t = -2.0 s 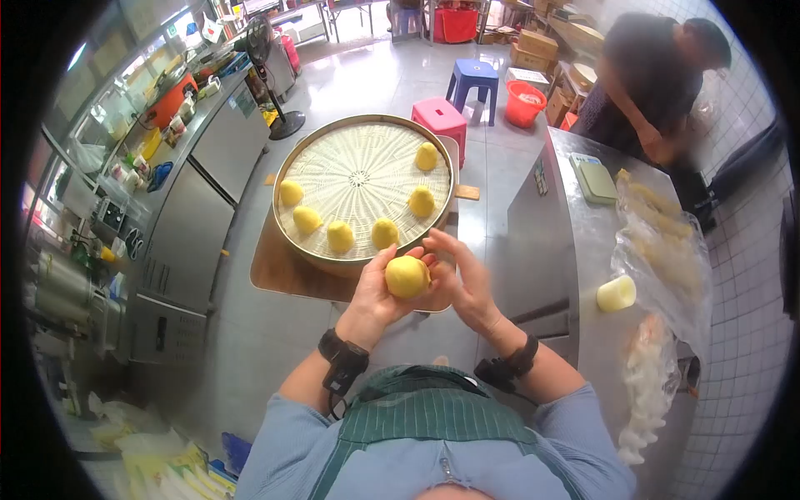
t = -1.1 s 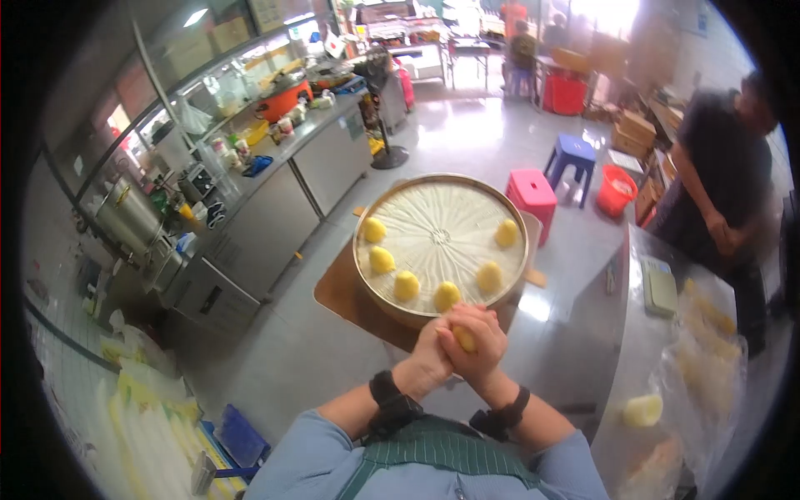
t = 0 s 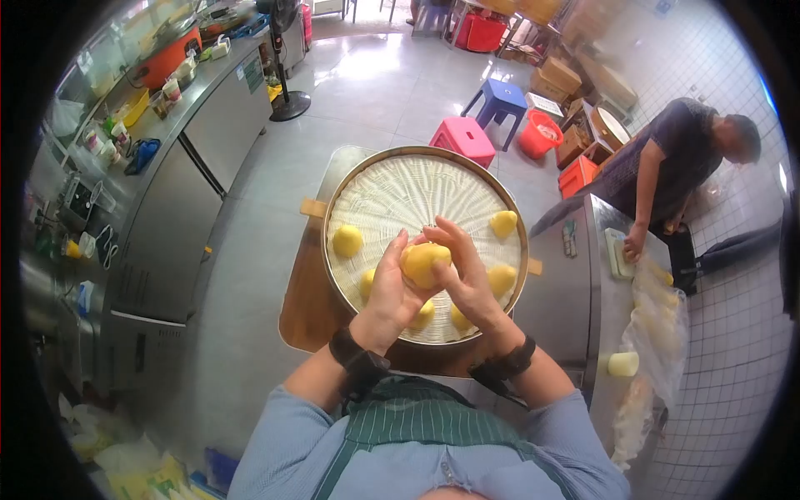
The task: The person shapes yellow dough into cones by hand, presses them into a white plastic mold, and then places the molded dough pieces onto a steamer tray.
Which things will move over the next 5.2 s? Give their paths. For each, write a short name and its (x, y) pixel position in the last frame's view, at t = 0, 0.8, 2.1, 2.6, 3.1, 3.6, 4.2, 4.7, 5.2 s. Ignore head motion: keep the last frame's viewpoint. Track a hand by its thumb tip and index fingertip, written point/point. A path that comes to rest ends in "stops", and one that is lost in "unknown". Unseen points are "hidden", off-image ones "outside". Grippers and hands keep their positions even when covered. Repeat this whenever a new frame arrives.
yellow dough piece: (425, 264) (419, 240) (422, 275) (436, 274) stops
left hand: (402, 235)/(432, 235) (389, 218)/(421, 218) (353, 239)/(363, 231) (432, 285)/(437, 256) (517, 280)/(524, 259) (631, 383)/(640, 378) (628, 319)/(639, 320) (646, 284)/(648, 282) (636, 287)/(643, 283)
right hand: (423, 272)/(434, 224) (416, 250)/(441, 207) (420, 283)/(417, 262) (564, 330)/(574, 313) (604, 424)/(606, 420) (627, 450)/(625, 449) (630, 449)/(635, 448) (634, 356)/(631, 355) (641, 327)/(643, 321)

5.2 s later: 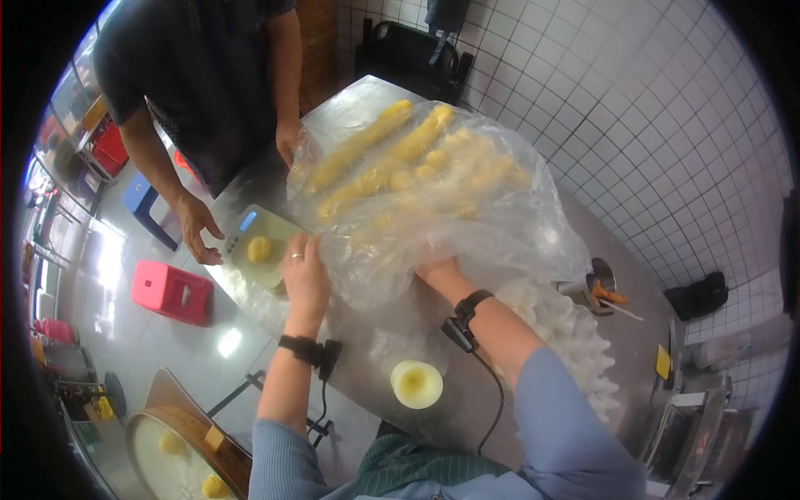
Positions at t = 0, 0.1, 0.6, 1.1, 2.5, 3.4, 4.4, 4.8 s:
yellow dough piece: hidden hidden (464, 361) (502, 418) (481, 419) (510, 437) (483, 435) (483, 435)
pale plastic cup mold: (416, 384) (416, 384) (424, 392) (477, 421) (484, 422) (510, 440) (478, 438) (478, 438)
white plastic cone insert: hidden hidden hidden hidden (608, 431) (596, 443) (512, 432) (502, 427)
left hand: (314, 259)/(317, 239) (357, 283)/(359, 257) (414, 385)/(413, 370) (465, 425)/(461, 403) (484, 426)/(483, 423) (513, 448)/(525, 444) (498, 416)/(490, 417) (476, 408)/(467, 398)
right hand: (413, 248)/(411, 229) (417, 249)/(416, 233) (475, 369)/(459, 353) (517, 427)/(504, 407) (577, 423)/(585, 409) (588, 438)/(593, 430) (502, 425)/(507, 404) (502, 418)/(503, 397)

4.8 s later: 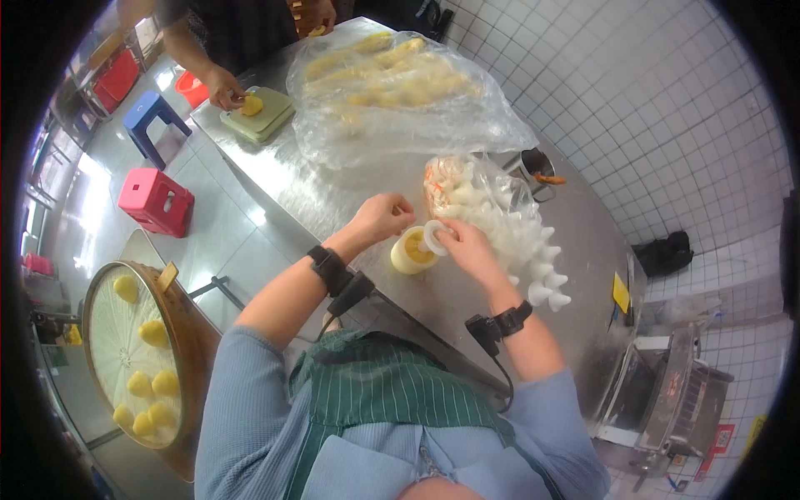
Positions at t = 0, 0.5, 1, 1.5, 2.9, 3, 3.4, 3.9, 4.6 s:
pale plastic cup mold: (412, 252) (410, 253) (411, 247) (405, 257) hidden hidden (409, 256) (395, 272) (357, 206)
white plastic cone insert: (435, 236) (425, 240) (423, 243) hidden hidden hidden (420, 245) hidden hidden
left hand: (412, 218)/(405, 217) (411, 250)/(403, 232) (416, 266)/(403, 226) (422, 269)/(415, 233) (423, 267)/(420, 228) (423, 268)/(418, 232) (417, 278)/(411, 237) (388, 295)/(383, 252) (364, 245)/(345, 224)
right hand: (436, 234)/(439, 224) (431, 237)/(437, 228) (423, 214)/(421, 202) (398, 214)/(396, 203) (392, 216)/(389, 203) (398, 214)/(396, 203) (414, 266)/(421, 252) (413, 261)/(410, 260) (438, 249)/(441, 237)

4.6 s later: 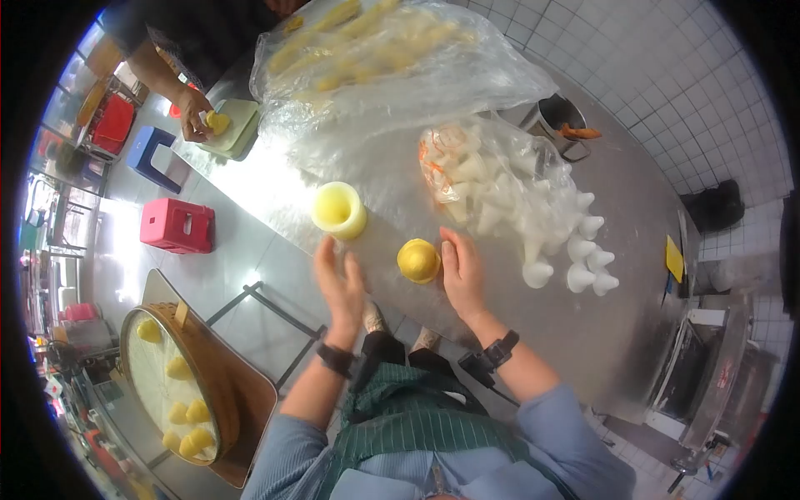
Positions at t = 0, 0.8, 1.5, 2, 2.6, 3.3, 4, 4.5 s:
yellow dough piece: (419, 260) (413, 272) (405, 273) (407, 280) (336, 358) (250, 411) (193, 429) (178, 444)
left hand: (355, 255)/(330, 234) (382, 256)/(378, 234) (370, 259)/(364, 234) (356, 281)/(356, 259) (293, 354)/(320, 340) (198, 411)/(209, 401) (172, 440)/(169, 427) (162, 464)/(156, 448)
right hand: (444, 247)/(447, 230) (435, 250)/(418, 237) (431, 250)/(414, 233) (414, 289)/(413, 249) (327, 339)/(305, 302) (190, 423)/(185, 410) (178, 467)/(158, 457) (165, 471)/(156, 472)

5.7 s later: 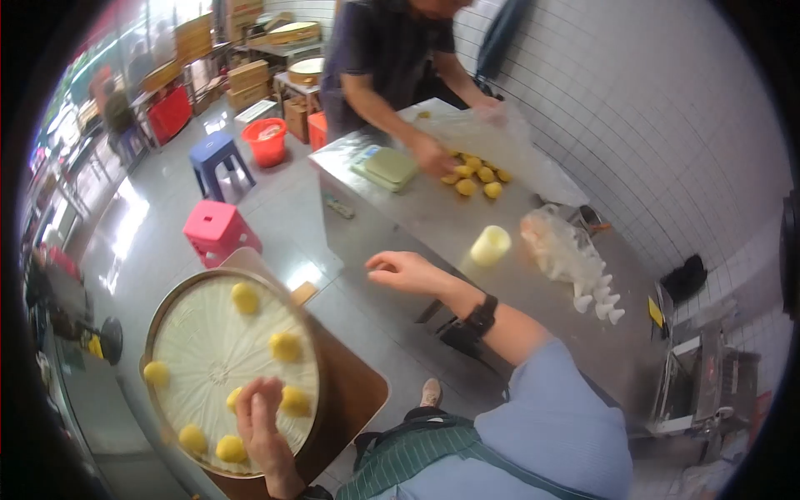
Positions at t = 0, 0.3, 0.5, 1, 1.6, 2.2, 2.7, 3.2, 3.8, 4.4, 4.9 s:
yellow dough piece: hidden hidden hidden (470, 179) (489, 214) (539, 231) (532, 264) (526, 270) (521, 271) stops
pale plastic cup mold: (490, 245) (490, 245) (490, 245) (490, 245) (490, 245) (500, 256) (516, 275) stops
white plastic cone insert: (581, 304) (581, 304) (581, 304) (581, 304) (581, 304) (581, 304) (581, 304) (581, 304) (578, 308) (554, 316) (540, 268)
clear plastic sheet: (506, 147) (506, 147) (506, 147) (490, 166) (491, 179) (481, 176) stops
left hand: (255, 398)/(259, 381) (444, 286)/(439, 279) (471, 253)/(461, 250) (451, 191)/(449, 197) (430, 194)/(427, 199) (503, 255)/(489, 247) (514, 273)/(508, 264) (514, 269)/(514, 263) (546, 262)/(537, 249) (552, 309)/(547, 313) (537, 260)/(528, 259)
right hand: (372, 276)/(369, 267) (511, 250)/(504, 248) (526, 247)/(521, 245) (484, 223)/(481, 220) (486, 224)/(479, 216) (535, 238)/(523, 231) (535, 272)/(530, 261) (545, 272)/(539, 265) (587, 303)/(589, 300) (570, 305)/(563, 304) (551, 262)/(543, 255)

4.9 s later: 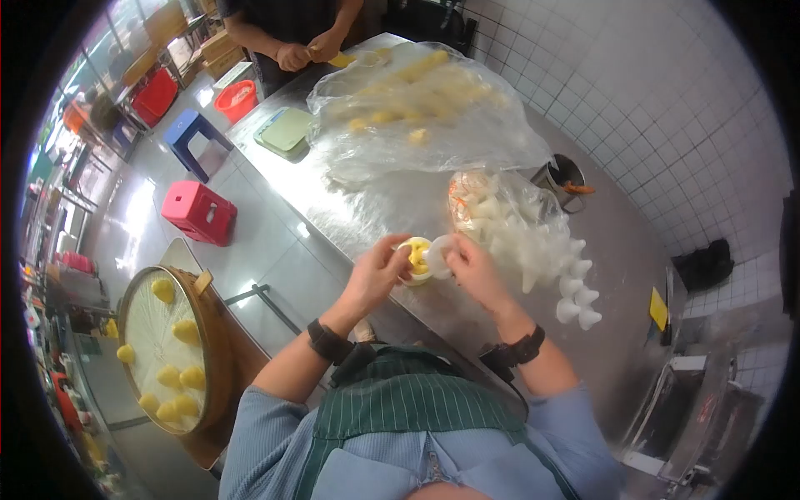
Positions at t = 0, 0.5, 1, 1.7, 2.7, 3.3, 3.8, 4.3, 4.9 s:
yellow dough piece: (418, 257) (423, 258) (421, 260) (428, 271) hidden (425, 281) (421, 268) (429, 279) (437, 280)
pale plastic cup mold: (414, 261) (420, 262) (420, 265) (424, 272) hidden hidden (422, 270) (429, 284) (432, 293)
white plastic cone insert: (440, 256) (428, 253) (420, 256) hidden hidden hidden (415, 257) (439, 277) hidden
left hand: (410, 252)/(409, 246) (405, 258)/(401, 241) (407, 259)/(402, 240) (420, 277)/(411, 237) (421, 283)/(418, 244) (418, 283)/(412, 237) (421, 282)/(415, 239) (442, 301)/(427, 259) (434, 314)/(430, 271)
right hand: (444, 253)/(439, 240) (432, 246)/(432, 233) (423, 250)/(424, 232) (412, 226)/(410, 216) (385, 232)/(375, 222) (412, 221)/(412, 210) (397, 213)/(399, 208) (430, 291)/(440, 276) (458, 279)/(452, 281)

